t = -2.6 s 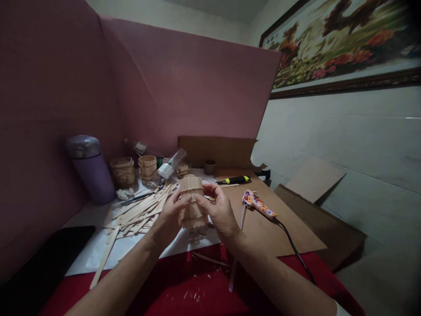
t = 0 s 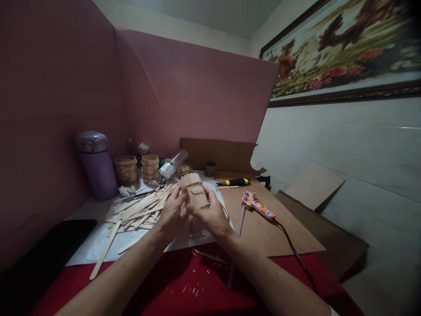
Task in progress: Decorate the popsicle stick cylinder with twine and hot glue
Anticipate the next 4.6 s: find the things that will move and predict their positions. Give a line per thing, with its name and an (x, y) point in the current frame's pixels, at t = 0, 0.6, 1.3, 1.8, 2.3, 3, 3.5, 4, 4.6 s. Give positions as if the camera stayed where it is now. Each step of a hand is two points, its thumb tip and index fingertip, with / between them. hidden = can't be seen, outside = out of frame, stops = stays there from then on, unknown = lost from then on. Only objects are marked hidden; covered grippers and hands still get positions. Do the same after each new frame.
left hand: (190, 186)/(192, 180) (178, 187)/(178, 192) (190, 186)/(190, 185) (197, 193)/(195, 184) (195, 190)/(188, 181) (199, 193)/(190, 182) (199, 193)/(190, 181) (200, 193)/(186, 177) (195, 188)/(185, 179)
right hand: (188, 205)/(197, 186) (196, 197)/(208, 181) (190, 204)/(207, 181) (188, 210)/(203, 183) (202, 199)/(201, 198) (208, 197)/(206, 196) (206, 198)/(204, 197) (206, 198)/(205, 199) (190, 205)/(202, 187)

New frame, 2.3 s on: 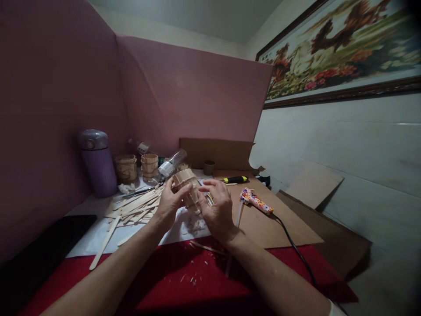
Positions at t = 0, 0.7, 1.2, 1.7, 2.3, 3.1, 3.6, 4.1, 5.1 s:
popsicle stick cylinder with twine bands: (189, 188) (192, 191) (191, 190) (192, 190) (190, 187) (201, 183) (210, 177) (208, 179) (202, 182)
left hand: (193, 183)/(186, 177) (196, 186)/(188, 177) (197, 186)/(188, 177) (197, 186)/(185, 173) (193, 182)/(184, 175) (186, 184)/(184, 194) (190, 186)/(186, 191) (188, 186)/(178, 195) (189, 192)/(185, 202)
right hand: (200, 191)/(199, 191) (206, 190)/(204, 190) (203, 191)/(202, 190) (204, 191)/(203, 192) (188, 198)/(200, 182) (198, 189)/(213, 179) (207, 182)/(221, 176) (207, 183)/(217, 178) (200, 187)/(211, 180)

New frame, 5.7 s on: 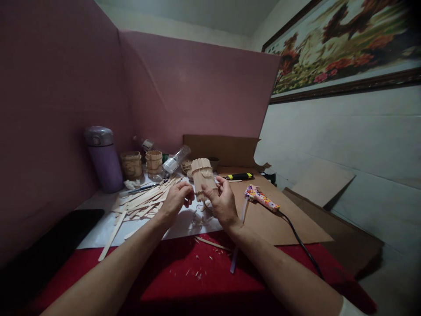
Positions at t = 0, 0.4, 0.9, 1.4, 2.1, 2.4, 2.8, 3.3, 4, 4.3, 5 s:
left hand: (193, 188)/(192, 193) (196, 191)/(186, 194) (196, 194)/(195, 191) (196, 187)/(195, 192) (195, 191)/(191, 189) (197, 192)/(191, 189) (193, 189)/(188, 186) (192, 188)/(190, 186) (197, 180)/(200, 178) (200, 184)/(201, 179) (189, 176)/(193, 184)
right hand: (203, 184)/(214, 177) (204, 184)/(214, 176) (205, 183)/(215, 176) (205, 182)/(214, 177) (204, 183)/(214, 177) (204, 183)/(214, 177) (204, 183)/(213, 177) (204, 183)/(213, 177) (198, 189)/(210, 176) (193, 195)/(205, 178) (203, 186)/(206, 177)

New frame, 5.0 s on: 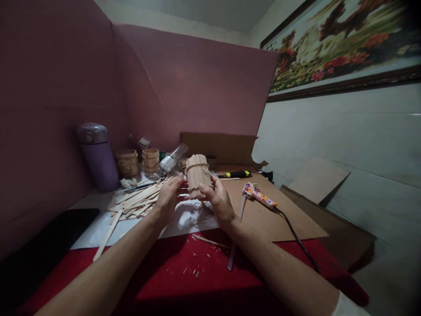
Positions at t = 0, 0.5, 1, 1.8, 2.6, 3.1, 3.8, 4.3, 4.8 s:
popsicle stick cylinder with twine bands: (199, 176) (196, 178) (191, 178) (210, 171) (215, 170) (206, 171) (208, 173) (200, 175) (192, 178)
left hand: (186, 174)/(191, 182) (185, 172)/(197, 174) (191, 176)/(194, 173) (195, 178)/(203, 199) (179, 172)/(180, 184) (202, 192)/(199, 195) (194, 182)/(190, 178) (187, 173)/(193, 179) (198, 185)/(196, 172)
right hand: (201, 184)/(203, 174) (199, 187)/(201, 175) (190, 194)/(198, 176) (209, 176)/(211, 174) (219, 171)/(213, 173) (214, 173)/(207, 175) (223, 168)/(206, 174) (215, 171)/(200, 176) (189, 197)/(203, 172)

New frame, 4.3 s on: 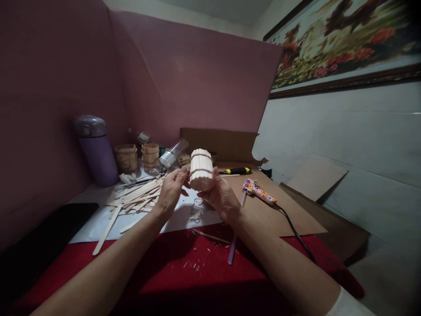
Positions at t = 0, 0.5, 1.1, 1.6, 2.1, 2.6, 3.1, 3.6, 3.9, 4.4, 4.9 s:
popsicle stick cylinder with twine bands: (201, 170) (193, 173) (196, 175) stops
left hand: (188, 167)/(194, 174) (198, 181)/(197, 167) (195, 178)/(198, 169) (191, 174)/(199, 169) (194, 178)/(197, 174) (196, 178)/(199, 174) (195, 177)/(202, 173) (192, 175)/(198, 171) (195, 178)/(198, 176) (193, 177)/(197, 176) (203, 184)/(203, 174)
right hand: (216, 167)/(201, 171) (189, 192)/(204, 167) (189, 193)/(201, 168) (190, 192)/(204, 168) (191, 188)/(208, 169) (190, 188)/(207, 170) (189, 191)/(207, 171) (187, 194)/(205, 171) (191, 188)/(207, 171) (189, 190)/(204, 172) (191, 193)/(210, 168)

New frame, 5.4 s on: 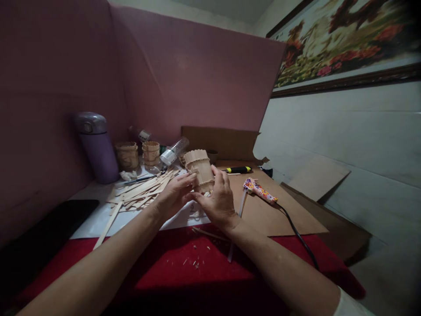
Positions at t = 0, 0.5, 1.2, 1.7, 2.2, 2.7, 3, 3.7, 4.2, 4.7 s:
popsicle stick cylinder with twine bands: (200, 171) (193, 169) (188, 167) (190, 168) (190, 169) (192, 170) (190, 171) (195, 166) (191, 168) (198, 167)
left hand: (198, 178)/(204, 173) (187, 176)/(196, 170) (184, 169)/(193, 165) (182, 170)/(199, 168) (181, 169)/(201, 168) (187, 171)/(202, 170) (198, 172)/(201, 169) (196, 174)/(205, 171) (200, 177)/(200, 170) (195, 172)/(199, 172)
right hand: (190, 189)/(209, 165) (199, 183)/(204, 172) (196, 189)/(195, 170) (209, 189)/(201, 168) (210, 182)/(201, 172) (209, 181)/(202, 166) (190, 190)/(200, 168) (197, 184)/(202, 167) (193, 187)/(199, 169) (197, 181)/(200, 171)

